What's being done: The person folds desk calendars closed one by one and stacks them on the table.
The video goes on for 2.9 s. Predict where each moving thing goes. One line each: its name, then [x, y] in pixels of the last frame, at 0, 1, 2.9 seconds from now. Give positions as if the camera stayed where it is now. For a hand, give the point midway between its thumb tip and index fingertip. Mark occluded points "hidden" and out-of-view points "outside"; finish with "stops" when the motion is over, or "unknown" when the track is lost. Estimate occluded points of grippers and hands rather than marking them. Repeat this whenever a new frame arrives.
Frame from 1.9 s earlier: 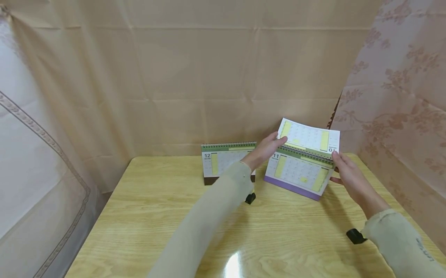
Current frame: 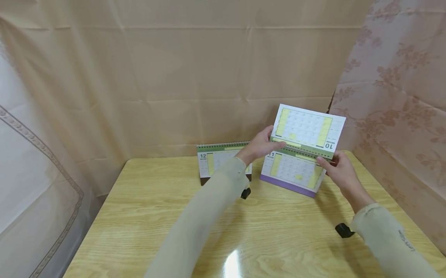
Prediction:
left hand: [283, 135] [278, 134] [270, 127]
right hand: [318, 154] [321, 155] [327, 146]

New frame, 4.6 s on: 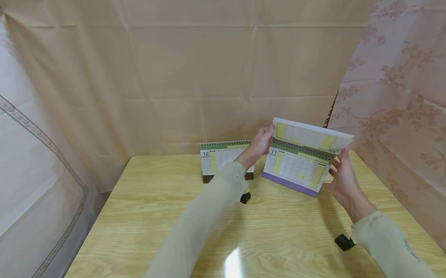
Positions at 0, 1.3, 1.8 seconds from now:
right hand: [340, 146] [339, 154] [339, 156]

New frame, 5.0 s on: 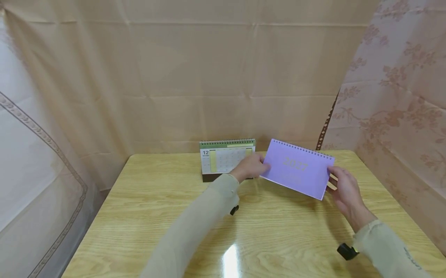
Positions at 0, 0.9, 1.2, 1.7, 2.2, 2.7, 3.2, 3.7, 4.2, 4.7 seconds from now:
purple desk calendar: [296, 168] [296, 167] [296, 168] [296, 167] [296, 167] [297, 168] [298, 170] [295, 176] [289, 179] [277, 178]
left hand: [267, 168] [269, 167] [270, 168] [271, 165] [272, 162] [276, 160] [272, 163] [268, 172] [261, 180] [245, 182]
right hand: [328, 166] [327, 167] [327, 169] [327, 167] [324, 167] [319, 171] [321, 178] [317, 183] [313, 183] [303, 177]

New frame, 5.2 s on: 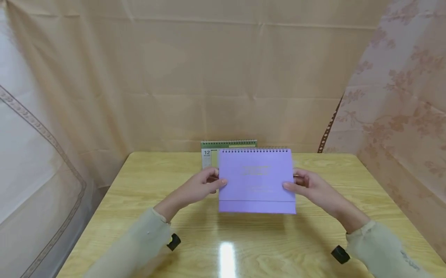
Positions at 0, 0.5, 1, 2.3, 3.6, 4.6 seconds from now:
purple desk calendar: [256, 181] [241, 190] [234, 192] [234, 195] [231, 196] [232, 202]
left hand: [224, 183] [210, 192] [204, 188] [207, 187] [204, 179] [205, 183]
right hand: [284, 180] [269, 187] [261, 187] [261, 185] [263, 184] [263, 188]

